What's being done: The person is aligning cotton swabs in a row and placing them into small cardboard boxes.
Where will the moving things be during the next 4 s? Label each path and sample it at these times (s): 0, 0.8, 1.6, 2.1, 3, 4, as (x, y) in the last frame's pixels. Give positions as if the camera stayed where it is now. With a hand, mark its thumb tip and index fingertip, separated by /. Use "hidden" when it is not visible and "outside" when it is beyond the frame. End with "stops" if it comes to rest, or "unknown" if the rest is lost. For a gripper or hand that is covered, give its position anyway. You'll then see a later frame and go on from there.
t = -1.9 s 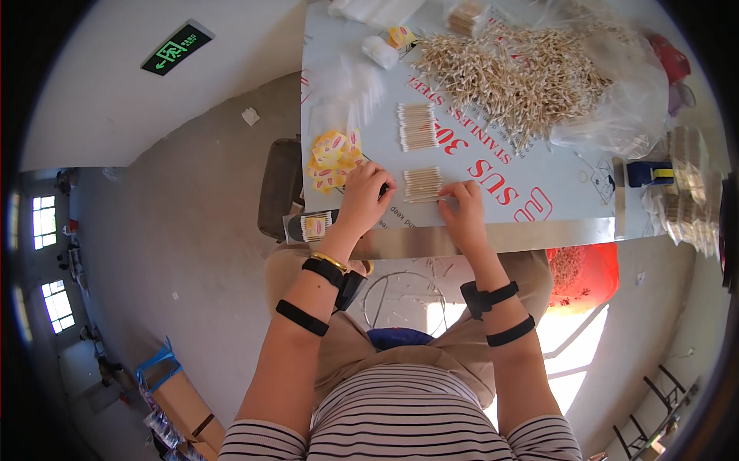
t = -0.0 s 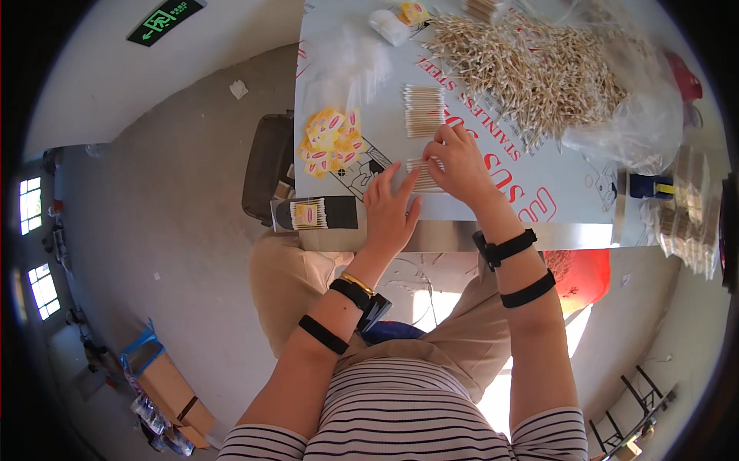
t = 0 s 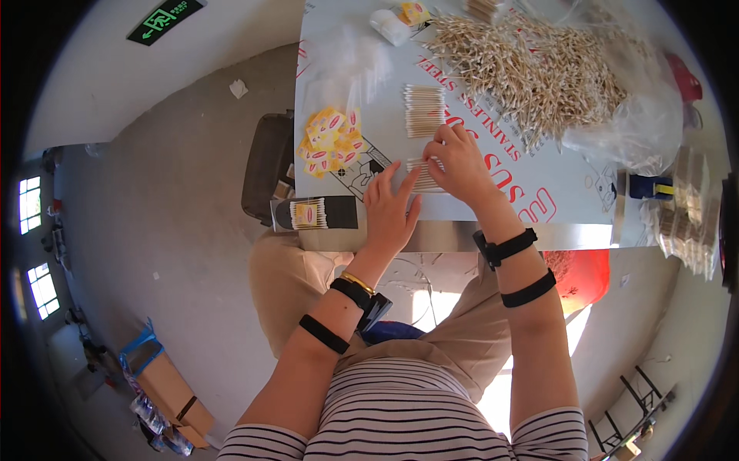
single cotton swab: hidden (408, 190) (434, 328) (438, 331) (429, 157) hidden
left hand: (418, 198)/(418, 170) (404, 196)/(398, 189) (408, 336)/(406, 334) (412, 322)/(412, 329) (406, 241)/(401, 225) (401, 194)/(399, 187)
right hand: (433, 160)/(432, 158) (425, 192)/(423, 189) (455, 327)/(453, 321) (462, 337)/(462, 332) (450, 162)/(450, 153) (432, 202)/(429, 194)

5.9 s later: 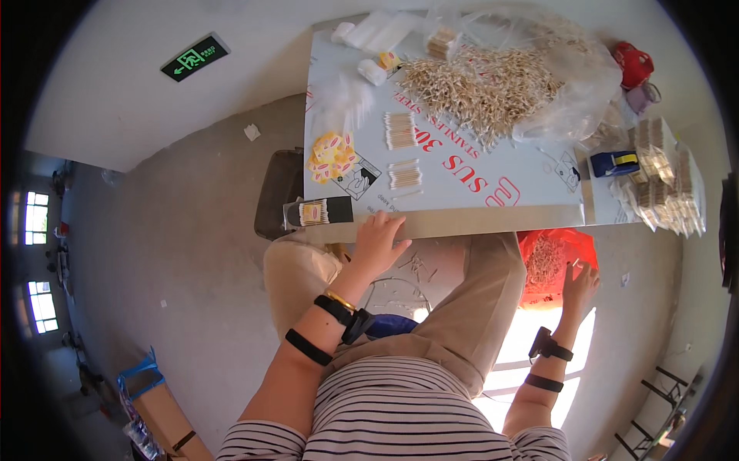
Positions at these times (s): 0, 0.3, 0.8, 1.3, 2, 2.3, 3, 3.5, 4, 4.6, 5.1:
left hand: (409, 244)/(404, 221) (406, 220)/(401, 197) (395, 228)/(394, 218) (394, 228)/(394, 218) (407, 200)/(380, 169) (414, 201)/(382, 170) unknown
right hand: (567, 263)/(575, 260) (477, 206)/(482, 197) (411, 160)/(407, 152) (417, 171)/(411, 170) (409, 196)/(414, 162) (402, 200)/(410, 164) stops

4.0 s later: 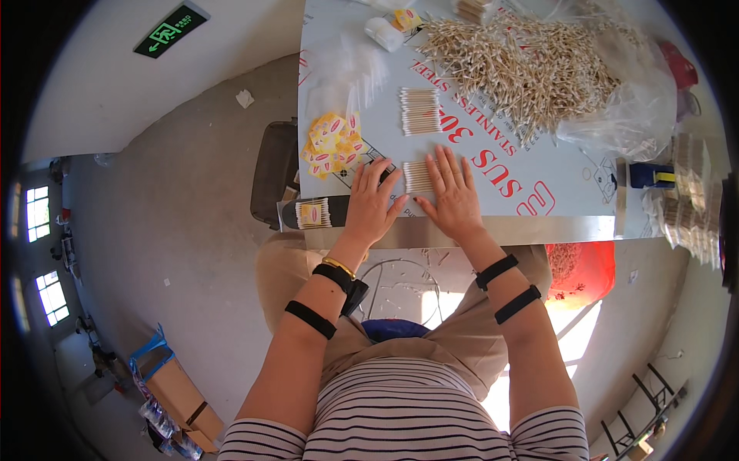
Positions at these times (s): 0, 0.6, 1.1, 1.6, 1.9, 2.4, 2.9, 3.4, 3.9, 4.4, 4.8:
row of cotton swabs: hidden hidden hidden hidden hidden (417, 177) (407, 186) (383, 194) (361, 202) (339, 209) (332, 210)
left hand: (406, 195)/(399, 170) (407, 205)/(397, 178) (410, 209)/(399, 182) (409, 209)/(399, 185) (407, 209)/(398, 188) (406, 207)/(395, 183) (296, 209)/(278, 197) (306, 188)/(304, 202) (309, 188)/(311, 198) stops

